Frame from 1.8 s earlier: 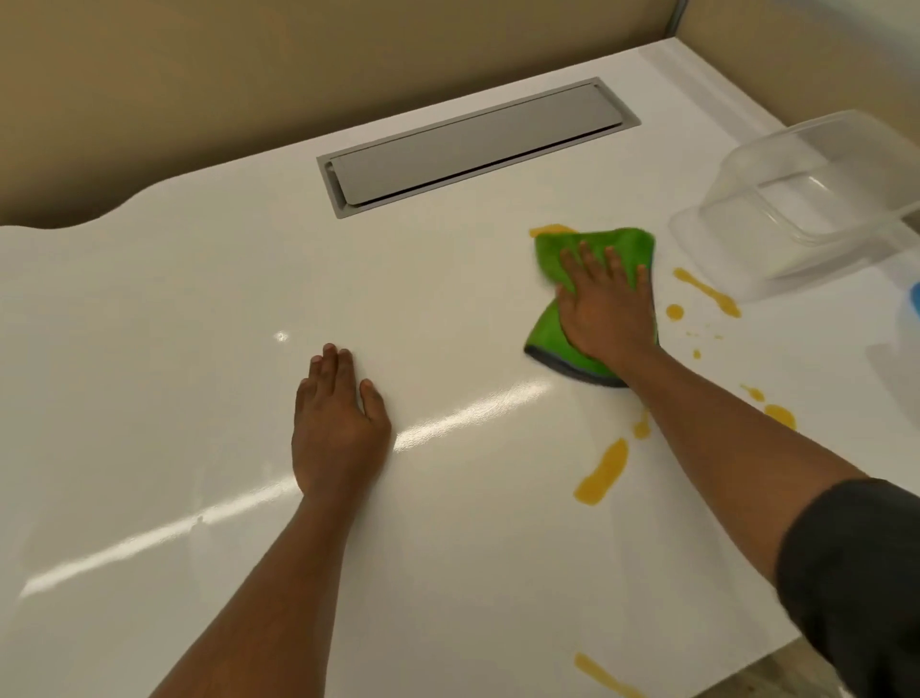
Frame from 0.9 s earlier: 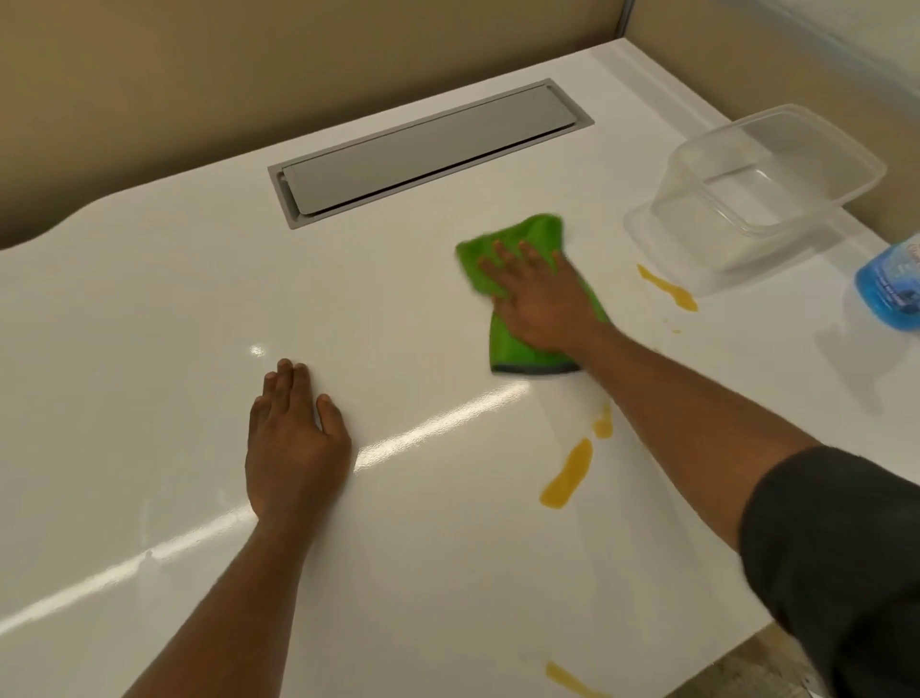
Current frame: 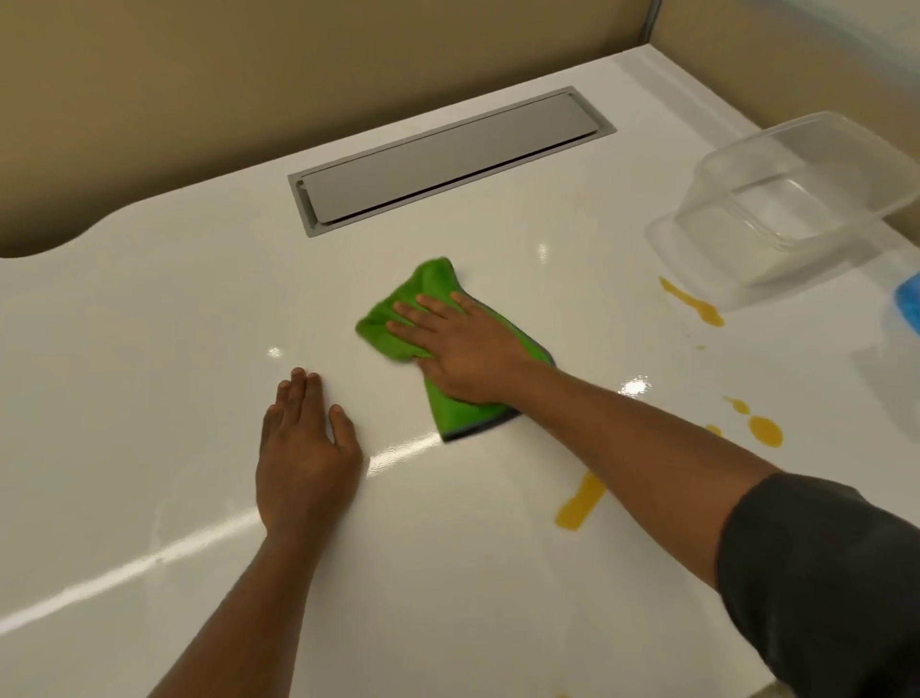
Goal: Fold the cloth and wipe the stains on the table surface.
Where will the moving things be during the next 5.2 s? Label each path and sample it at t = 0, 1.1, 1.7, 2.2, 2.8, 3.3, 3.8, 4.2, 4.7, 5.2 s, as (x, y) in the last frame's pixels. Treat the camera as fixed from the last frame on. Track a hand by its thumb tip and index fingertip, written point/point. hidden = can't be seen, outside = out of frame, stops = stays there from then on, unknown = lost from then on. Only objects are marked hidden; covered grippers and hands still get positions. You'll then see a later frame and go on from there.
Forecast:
green cloth: (448, 350) (680, 339) (679, 329) (514, 426) (537, 546) (592, 526) (766, 525) (689, 390) (696, 585) (739, 564)
left hand: (328, 413)/(305, 379) (328, 414)/(309, 376) (327, 412)/(308, 377) (328, 414)/(311, 378) (329, 450)/(322, 416) (349, 551)/(345, 505) (347, 552)/(344, 507) (353, 548)/(343, 508) (323, 579)/(321, 532) outside
right hand: (434, 355)/(411, 318) (646, 317)/(647, 284) (657, 325)/(640, 291) (502, 434)/(474, 397) (514, 561)/(485, 506) (555, 517)/(546, 461) (731, 485)/(737, 433) (645, 371)/(650, 328) (689, 587)/(640, 538) (688, 550)/(697, 491)

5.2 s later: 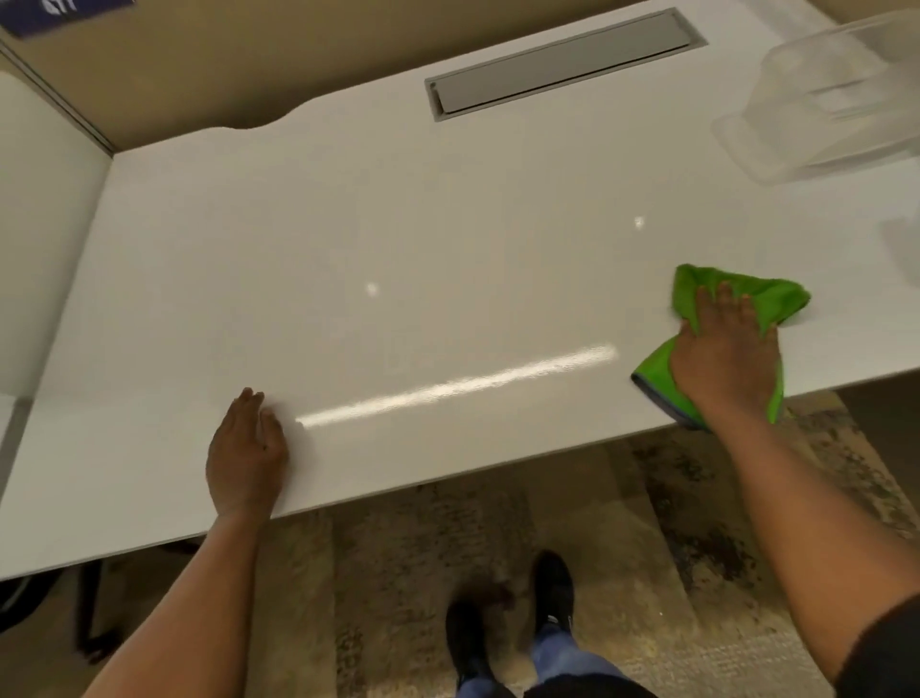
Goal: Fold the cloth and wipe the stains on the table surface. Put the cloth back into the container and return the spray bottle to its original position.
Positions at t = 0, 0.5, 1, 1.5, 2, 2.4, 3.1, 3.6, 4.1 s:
green cloth: (723, 343) (476, 405) (291, 505) (255, 498) (320, 451) (280, 369) (387, 398) (483, 313) (738, 160)
left hand: (262, 419)/(256, 400) (229, 434)/(234, 415) (135, 493)/(161, 469) (150, 493)/(169, 481) (269, 462)/(299, 437) (235, 388)/(223, 310) (319, 384)/(321, 304) (400, 286)/(382, 287) (701, 125)/(699, 93)
right hand: (684, 327)/(702, 293) (442, 405)/(443, 358) (245, 526)/(221, 492) (241, 459)/(223, 450) (312, 419)/(273, 413) (306, 324)/(254, 292) (422, 373)/(413, 334) (593, 304)/(545, 291) (815, 146)/(837, 82)

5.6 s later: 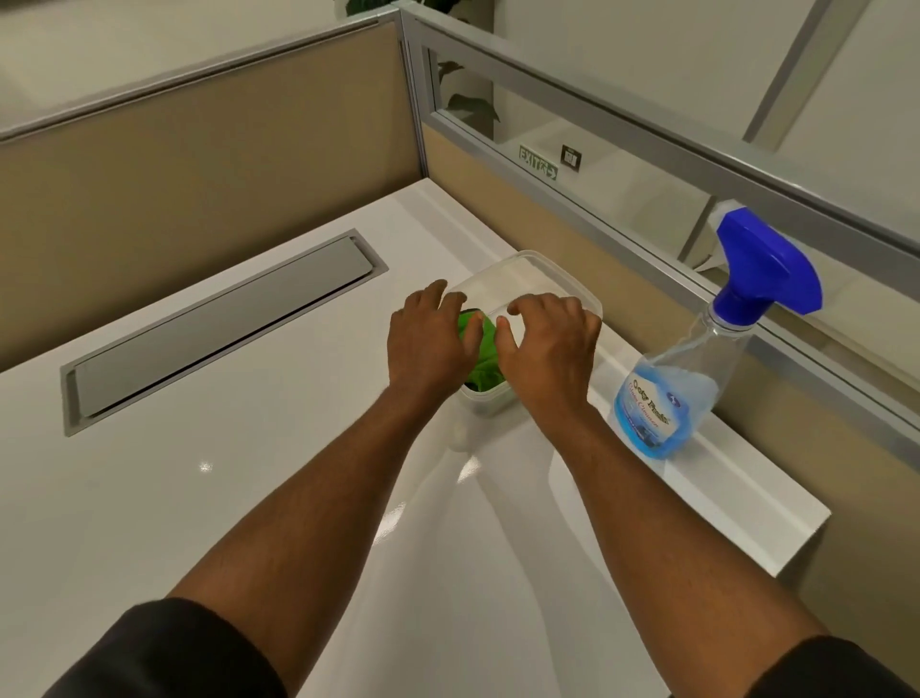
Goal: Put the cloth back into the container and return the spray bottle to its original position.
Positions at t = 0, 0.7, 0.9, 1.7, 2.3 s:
spray bottle with blue nozzle: (697, 363) (691, 367) (689, 369) (602, 196) (552, 263)
left hand: (477, 318)/(457, 298) (494, 351)/(459, 319) (495, 351)/(460, 318) (497, 352)/(467, 321) (498, 353)/(470, 322)
right hand: (503, 320)/(519, 312) (643, 389)/(729, 368) (657, 392)/(707, 382) (568, 222)/(617, 198) (533, 285)/(567, 264)

